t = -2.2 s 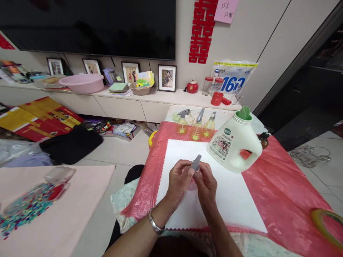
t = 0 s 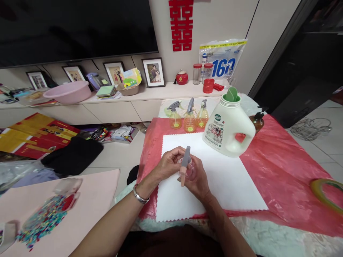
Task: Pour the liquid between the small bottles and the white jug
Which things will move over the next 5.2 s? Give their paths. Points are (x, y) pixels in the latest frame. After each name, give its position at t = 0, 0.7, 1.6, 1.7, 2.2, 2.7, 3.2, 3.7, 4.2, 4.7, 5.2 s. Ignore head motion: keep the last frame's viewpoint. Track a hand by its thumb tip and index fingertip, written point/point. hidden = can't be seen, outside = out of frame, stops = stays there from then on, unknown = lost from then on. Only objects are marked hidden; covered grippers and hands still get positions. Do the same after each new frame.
pink spray bottle with grey trigger head: (188, 166) (188, 167) (186, 166) (186, 166) (187, 166) (188, 166) (187, 166) (188, 166) (187, 167) (192, 163) (231, 174)
left hand: (192, 171)/(188, 160) (191, 169)/(186, 161) (193, 167)/(190, 158) (192, 166)/(188, 156) (193, 170)/(189, 159) (190, 168)/(189, 156) (190, 167)/(189, 154) (191, 166)/(191, 159) (179, 162)/(182, 152) (180, 168)/(188, 155) (193, 178)/(193, 161)
right hand: (181, 174)/(187, 157) (180, 175)/(188, 156) (181, 176)/(189, 157) (182, 176)/(189, 157) (181, 176)/(189, 157) (181, 176)/(189, 158) (181, 176)/(190, 157) (181, 176)/(190, 157) (181, 176)/(190, 157) (188, 176)/(200, 145) (218, 181)/(233, 158)

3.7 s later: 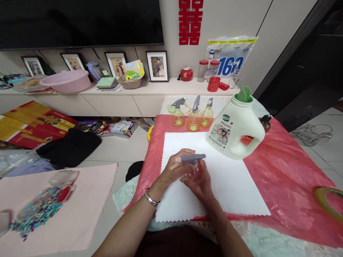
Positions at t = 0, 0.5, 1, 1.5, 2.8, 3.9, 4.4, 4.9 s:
pink spray bottle with grey trigger head: (192, 167) (191, 167) (199, 165) (241, 180) (276, 139) stops
yellow translucent bottle: (207, 118) (207, 118) (207, 118) (207, 118) (207, 118) (208, 117) (216, 99) (194, 146)
grey and pale yellow spray head: (210, 104) (210, 104) (210, 104) (210, 104) (210, 104) hidden (221, 73) (189, 109)
left hand: (196, 167)/(196, 160) (184, 162)/(186, 152) (186, 170)/(193, 155) (197, 180)/(197, 161) (188, 172)/(190, 164) (212, 103)/(209, 100) (219, 69)/(216, 69) (176, 105)/(182, 103)
right hand: (183, 176)/(194, 157) (183, 177)/(194, 158) (194, 179)/(206, 146) (227, 186)/(242, 163) (272, 133)/(280, 128) unknown

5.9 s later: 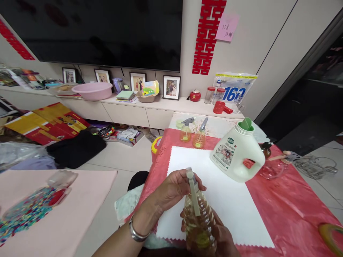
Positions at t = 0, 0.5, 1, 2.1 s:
yellow translucent bottle: (199, 223) (202, 199) (235, 203) (205, 184)
grey and pale yellow spray head: (191, 182) (183, 152) (177, 148) (182, 151)
left hand: (195, 188)/(198, 184) (193, 160)/(186, 157) (181, 149)/(179, 153) (214, 197)/(202, 169)
right hand: (214, 228)/(192, 202) (199, 206)/(210, 185) (228, 207)/(243, 191) (259, 177)/(275, 169)

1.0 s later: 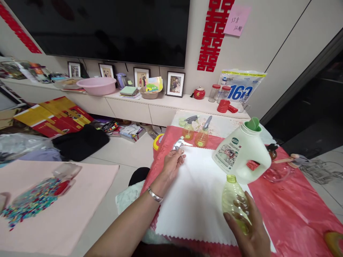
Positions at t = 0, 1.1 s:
yellow translucent bottle: (236, 205) (206, 184)
left hand: (183, 147)/(180, 151) (215, 197)/(204, 169)
right hand: (229, 209)/(246, 193) (263, 180)/(281, 173)

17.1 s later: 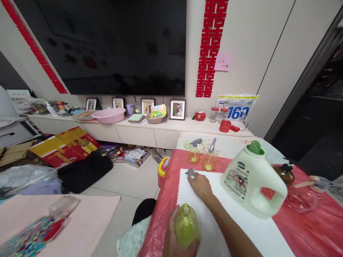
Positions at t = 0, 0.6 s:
yellow translucent bottle: (186, 226) (211, 215)
grey and pale yellow spray head: (191, 173) (267, 163)
left hand: (190, 239)/(177, 207) (220, 231)/(203, 197)
right hand: (186, 175)/(190, 176) (258, 178)/(255, 166)

